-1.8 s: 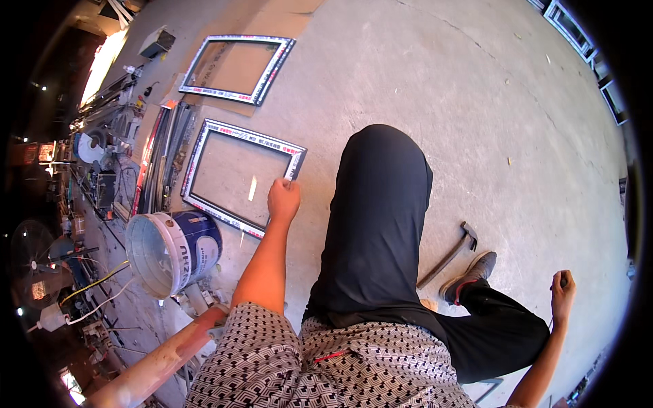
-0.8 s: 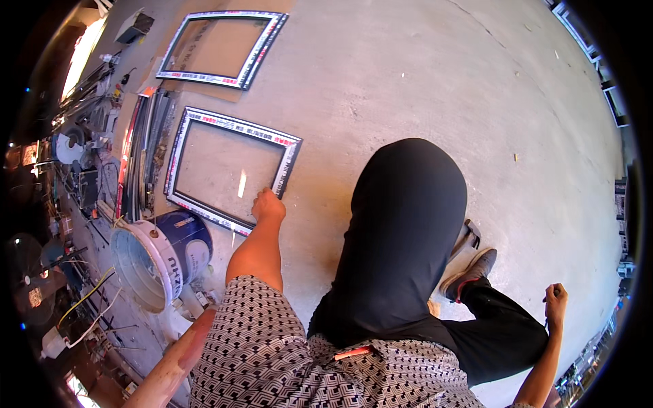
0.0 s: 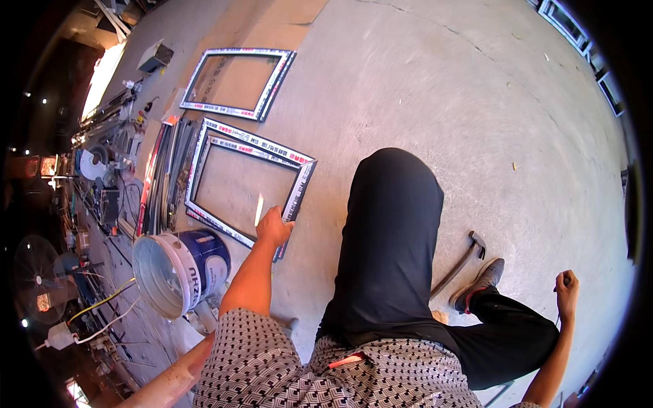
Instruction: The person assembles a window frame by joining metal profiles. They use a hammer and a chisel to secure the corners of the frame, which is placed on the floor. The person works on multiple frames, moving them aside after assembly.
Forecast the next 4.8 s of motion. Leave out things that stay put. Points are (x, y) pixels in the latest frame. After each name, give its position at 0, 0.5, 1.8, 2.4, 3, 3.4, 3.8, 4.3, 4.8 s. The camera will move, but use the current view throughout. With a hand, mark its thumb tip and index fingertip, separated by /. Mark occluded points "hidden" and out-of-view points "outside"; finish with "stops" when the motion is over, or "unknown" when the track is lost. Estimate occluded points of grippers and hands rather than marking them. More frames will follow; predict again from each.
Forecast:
grey rectangular metal window frame: (248, 186) (265, 92) (552, 125) (555, 149) (535, 166) (535, 168) (543, 159) (541, 150) (497, 168)
black-handled screwdriver-like chisel: (564, 283) (566, 278) hidden hidden (545, 278) (551, 276) (550, 275) (547, 272) (518, 263)
left hand: (291, 223)/(281, 213) (321, 154)/(308, 141) (509, 230)/(528, 217) (528, 196)/(529, 187) (546, 162)/(537, 172) (537, 161)/(528, 169) (536, 175)/(525, 180) (519, 188)/(503, 198) (474, 223)/(464, 219)
right hand: (561, 272)/(559, 281) (564, 271)/(562, 279) (527, 247)/(545, 227) (524, 248)/(542, 226) (505, 249)/(516, 233) (508, 251)/(522, 238) (514, 248)/(524, 231) (516, 239)/(523, 228) (485, 244)/(487, 234)

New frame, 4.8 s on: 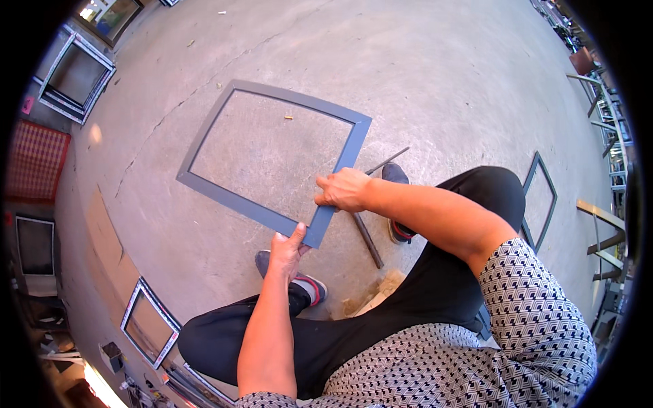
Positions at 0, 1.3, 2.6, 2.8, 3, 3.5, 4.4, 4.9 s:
grey rectangular metal window frame: (273, 158) (246, 173) (255, 171) stops
black-handled screwdriver-like chisel: (377, 166) (342, 152) (303, 198) (322, 201) (310, 203) (220, 169) (227, 160) (265, 193)
rusty claw hammer: (365, 235) (365, 235) (365, 235) (365, 235) (365, 235) (365, 235) (368, 218) (373, 227)
left hand: (303, 223)/(302, 225) (305, 208)/(308, 215) (317, 220)/(317, 225) (337, 223)/(334, 216) (331, 215)/(326, 205) (237, 162)/(235, 171) (237, 154)/(242, 158) (274, 190)/(277, 190)
right hand: (336, 207)/(327, 202) (310, 182)/(306, 182) (295, 198)/(302, 196) (307, 192)/(315, 198) (296, 200)/(304, 201) (326, 198)/(331, 199) (372, 233)/(383, 227) (371, 239)/(379, 235)

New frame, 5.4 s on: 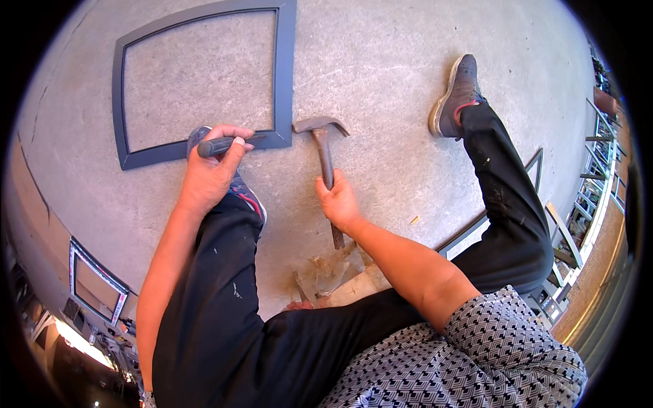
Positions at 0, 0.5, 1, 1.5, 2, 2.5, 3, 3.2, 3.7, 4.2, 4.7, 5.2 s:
black-handled screwdriver-like chisel: (225, 144) (225, 152) (231, 155) (234, 157) (234, 157) (240, 161) (244, 162) (253, 160) (279, 149) (286, 144) (240, 143) (235, 146)
rusty claw hammer: (328, 173) (318, 181) (322, 180) (320, 184) (320, 184) (321, 184) (322, 184) (328, 182) (360, 176) (441, 214) (378, 158) (370, 162)
left hand: (242, 140)/(247, 137) (244, 145)/(250, 141) (249, 149)/(254, 144) (252, 151)/(257, 146) (254, 151)/(258, 146) (259, 156)/(262, 148) (264, 158)/(266, 151) (271, 157)/(271, 147) (284, 158)/(282, 150) (285, 157)/(289, 145) (258, 143)/(260, 140) (252, 142)/(258, 139)
right hand: (319, 178)/(326, 183) (309, 185)/(314, 190) (310, 186)/(316, 192) (306, 185)/(311, 193) (306, 185)/(313, 194) (307, 184)/(314, 194) (309, 183)/(315, 194) (314, 181)/(322, 192) (356, 211)/(366, 204) (374, 242)/(384, 226) (377, 196)/(388, 202) (370, 196)/(381, 201)

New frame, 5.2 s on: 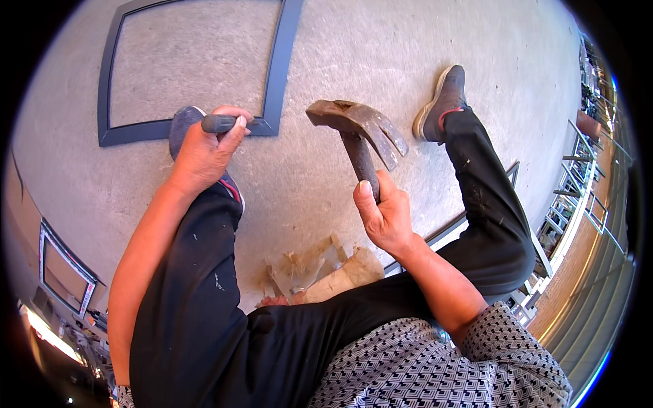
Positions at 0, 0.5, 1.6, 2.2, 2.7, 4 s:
black-handled screwdriver-like chisel: (227, 123) (229, 124) (215, 105) (238, 106) (241, 107) (232, 94)
rusty claw hammer: (358, 153) (356, 152) (369, 140) (362, 146) (363, 145) (381, 130)
left hand: (244, 121)/(249, 120) (247, 122)/(251, 121) (235, 100)/(241, 103) (256, 104)/(257, 108) (261, 105)/(260, 109) (251, 92)/(254, 99)
right hand: (355, 185)/(364, 192) (352, 185)/(362, 192) (368, 176)/(375, 186) (361, 179)/(368, 191) (359, 178)/(367, 190) (376, 171)/(384, 176)

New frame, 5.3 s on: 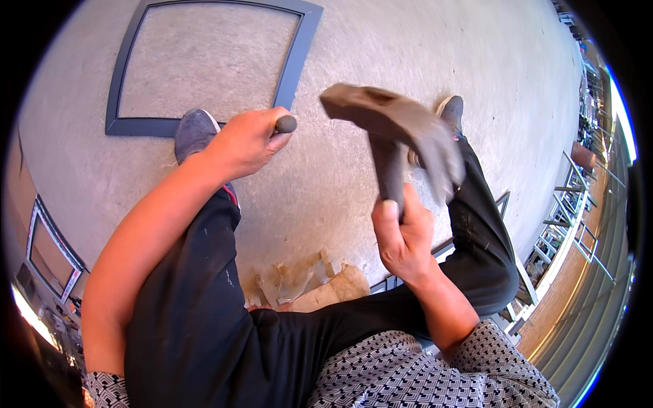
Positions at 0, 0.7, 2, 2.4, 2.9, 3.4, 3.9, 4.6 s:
grey rectangular metal window frame: (209, 65) (209, 65) (201, 64) (202, 64) (207, 48) (258, 24) (221, 44) (215, 45)
black-handled screwdriver-like chisel: (282, 124) (183, 92) (163, 159) (161, 155) (158, 146) (156, 150) stops
rusty claw hammer: (388, 155) (357, 157) (231, 175) stops
left hand: (289, 130)/(282, 129) (201, 83)/(209, 87) (169, 157)/(171, 163) (168, 152)/(171, 160) (166, 143)/(169, 150) (166, 144)/(169, 151) (159, 141)/(159, 145) (159, 145)/(150, 149)
right hand: (379, 200)/(381, 211) (349, 166)/(356, 184) (281, 76)/(316, 75) (288, 72)/(310, 77) (297, 43)/(305, 45) (302, 68)/(301, 72) (233, 129)/(237, 144) (304, 101)/(311, 98)

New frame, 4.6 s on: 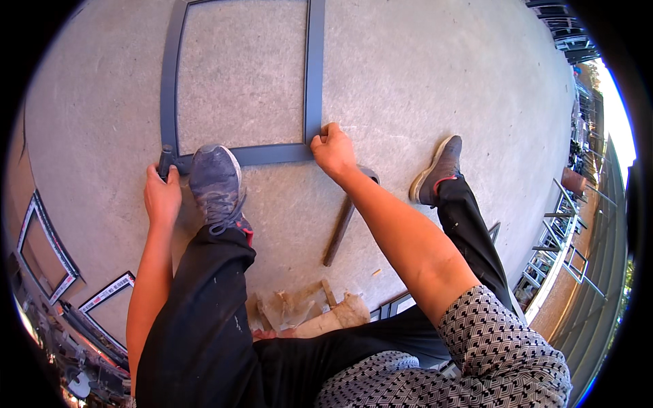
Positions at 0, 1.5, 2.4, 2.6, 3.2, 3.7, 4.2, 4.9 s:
grey rectangular metal window frame: (243, 73) (200, 88) (205, 92) stops
black-handled screwdriver-like chisel: (164, 167) (139, 184) (141, 145) (168, 134) (205, 139) (228, 144) (232, 142) (237, 143)
rusty claw hammer: (345, 216) (345, 216) (349, 208) (353, 204) (319, 177) (318, 182) stops
left hand: (172, 165)/(161, 166) (150, 182)/(141, 190) (143, 131)/(155, 129) (175, 124)/(188, 120) (224, 129)/(227, 124) (251, 141)/(245, 140) (255, 140)/(251, 137) (261, 143)/(255, 139)
right hand: (317, 137)/(324, 135) (293, 137)/(286, 123) (336, 216)/(348, 219) (339, 209)/(345, 213) (310, 186)/(317, 188) stops

